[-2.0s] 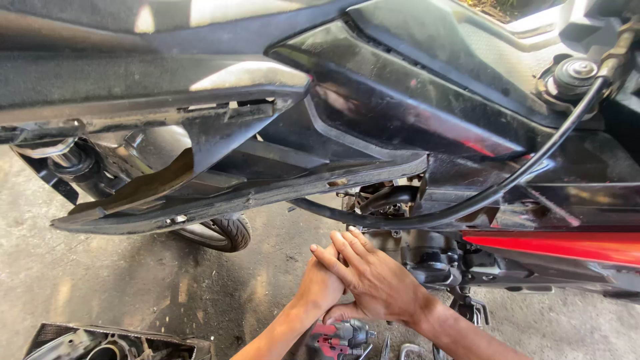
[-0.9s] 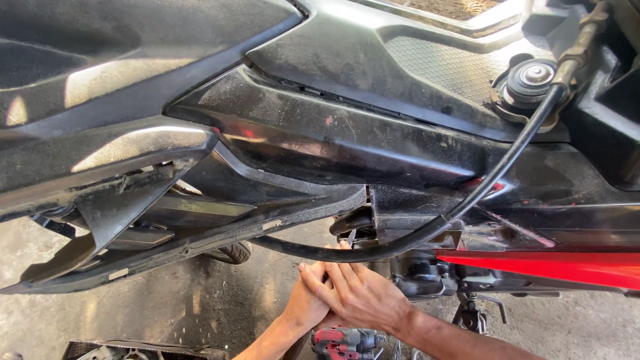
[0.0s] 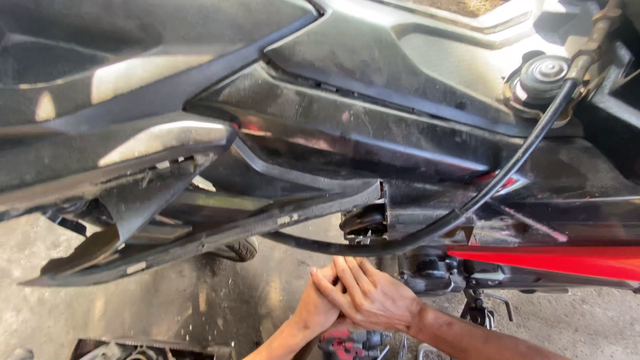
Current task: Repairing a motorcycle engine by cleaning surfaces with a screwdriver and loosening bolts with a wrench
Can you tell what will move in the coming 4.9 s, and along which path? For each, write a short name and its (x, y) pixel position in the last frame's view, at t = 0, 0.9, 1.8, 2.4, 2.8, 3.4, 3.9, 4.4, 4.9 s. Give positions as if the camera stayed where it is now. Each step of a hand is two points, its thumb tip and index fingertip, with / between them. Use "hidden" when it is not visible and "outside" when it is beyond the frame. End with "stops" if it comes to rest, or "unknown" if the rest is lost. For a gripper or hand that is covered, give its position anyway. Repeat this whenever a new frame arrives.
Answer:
long flat-blade screwdriver with brown handle: hidden outside (375, 347) (365, 301) (370, 287) (345, 346) (363, 357) (356, 352) (354, 352)
left hand: (350, 265)/(355, 242) (373, 287)/(375, 264) (386, 284)/(400, 271) (365, 302)/(364, 262) (375, 289)/(377, 252) (359, 283)/(375, 256) (370, 300)/(382, 279) (372, 287)/(383, 274) (368, 286)/(378, 281)
right hand: (328, 301)/(315, 272) (372, 348)/(355, 283) (381, 330)/(368, 285) (395, 236)/(394, 236) (400, 347)/(402, 315) (339, 341)/(332, 277) (361, 337)/(344, 291) (356, 317)/(343, 273) (354, 318)/(347, 276)

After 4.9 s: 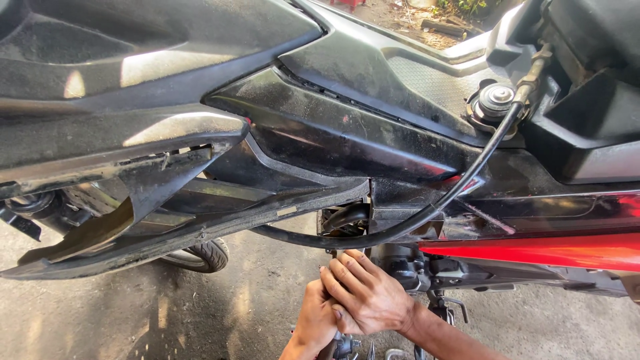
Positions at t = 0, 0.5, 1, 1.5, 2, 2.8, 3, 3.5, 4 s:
left hand: (341, 286)/(349, 281) (339, 286)/(347, 288) (343, 285)/(343, 296) (334, 297)/(344, 296) (340, 284)/(341, 292) (344, 287)/(346, 291) (342, 293)/(345, 297) (349, 296)/(347, 296) (334, 300)/(335, 298)
right hand: (332, 311)/(323, 274) (334, 308)/(327, 273) (331, 309)/(326, 271) (337, 309)/(328, 273) (344, 303)/(333, 263) (343, 303)/(334, 265) (343, 300)/(335, 263) (341, 301)/(334, 263) (349, 306)/(337, 265)

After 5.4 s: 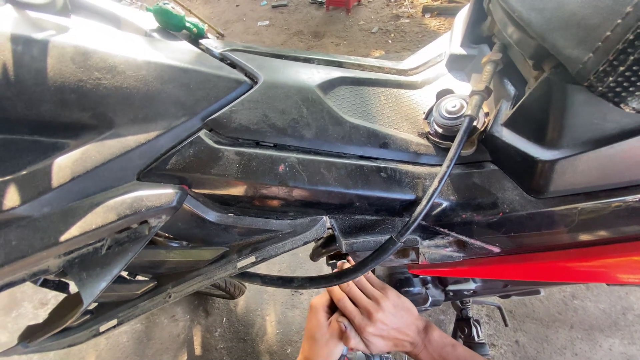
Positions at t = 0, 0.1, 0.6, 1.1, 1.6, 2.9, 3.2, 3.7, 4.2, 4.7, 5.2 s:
left hand: (344, 304)/(356, 289) (353, 304)/(358, 291) (346, 308)/(356, 305) (351, 306)/(354, 311) (341, 306)/(353, 307) (339, 311)/(346, 314) (341, 308)/(347, 313) (345, 299)/(353, 301) stops
right hand: (338, 321)/(330, 283) (336, 318)/(330, 284) (332, 323)/(332, 288) (333, 324)/(333, 288) (338, 331)/(328, 290) (337, 332)/(330, 290) (337, 331)/(329, 292) (340, 324)/(331, 289) (335, 319)/(336, 286) (339, 319)/(337, 285) (347, 333)/(335, 290)

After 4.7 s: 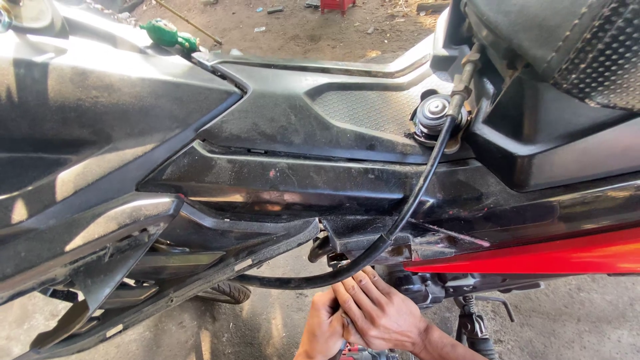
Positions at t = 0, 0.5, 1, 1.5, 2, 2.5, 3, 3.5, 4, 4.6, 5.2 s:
long flat-blade screwdriver with brown handle: hidden hidden outside (301, 313) (301, 289) (307, 289) stops
left hand: (353, 298)/(358, 303) (347, 296)/(356, 304) outside/(348, 355) (323, 310)/(334, 294) (322, 280)/(336, 267) (327, 282)/(335, 273) (327, 281)/(335, 274) (326, 277)/(332, 273) (324, 279)/(332, 274) (324, 276)/(323, 273) (327, 279)/(333, 274)
right hand: (339, 319)/(337, 285) (347, 332)/(335, 290) outside/(359, 344) (386, 316)/(391, 305) (322, 312)/(342, 273) (320, 310)/(341, 272) (324, 309)/(344, 272) (321, 307)/(344, 268) (326, 312)/(346, 276) stops

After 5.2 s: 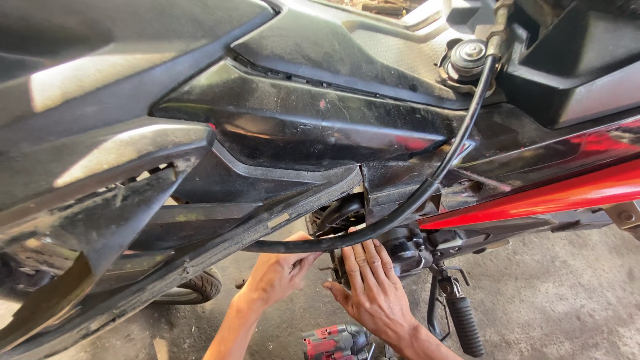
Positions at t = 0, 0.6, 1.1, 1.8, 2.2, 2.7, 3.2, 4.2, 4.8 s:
long flat-blade screwdriver with brown handle: (296, 264) (296, 262) (291, 264) (282, 296) (283, 303) (318, 298) (328, 315) (296, 267) (295, 260)
left hand: (318, 255)/(324, 249) (319, 254)/(332, 231) (313, 258)/(322, 245) (286, 301)/(297, 280) (291, 308)/(300, 282) (319, 309)/(329, 275) (325, 299)/(332, 262) (321, 257)/(333, 241) (316, 250)/(334, 234)
right hand: (322, 284)/(346, 245) (315, 275)/(342, 228) (325, 284)/(344, 244) (380, 232)/(367, 222) (383, 231)/(371, 222) (376, 228)/(369, 221) (364, 234)/(368, 222) (325, 278)/(338, 254) (319, 271)/(338, 240)

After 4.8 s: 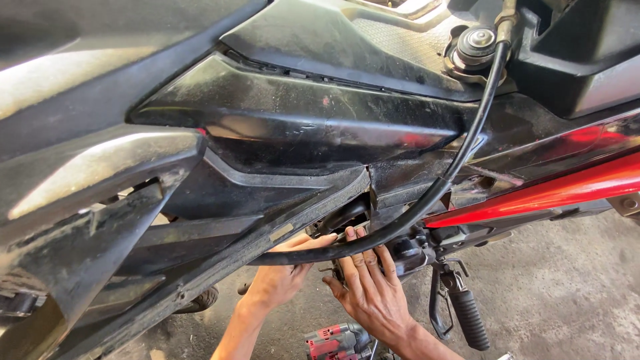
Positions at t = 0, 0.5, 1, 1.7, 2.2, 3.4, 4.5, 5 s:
long flat-blade screwdriver with brown handle: (296, 266) (301, 273) (308, 280) (320, 280) (317, 285) (329, 286) (346, 285) (358, 240)
left hand: (318, 254)/(335, 236) (323, 262)/(334, 236) (326, 265)/(336, 245) (334, 265)/(341, 248) (333, 276)/(339, 246) (341, 275)/(347, 247) (359, 264)/(368, 273) (361, 265)/(353, 236)
right hand: (322, 276)/(341, 244) (320, 275)/(342, 250) (327, 278)/(342, 254) (332, 274)/(343, 243) (330, 289)/(344, 255) (342, 288)/(347, 251) (374, 273)/(345, 236) (418, 275)/(408, 242)

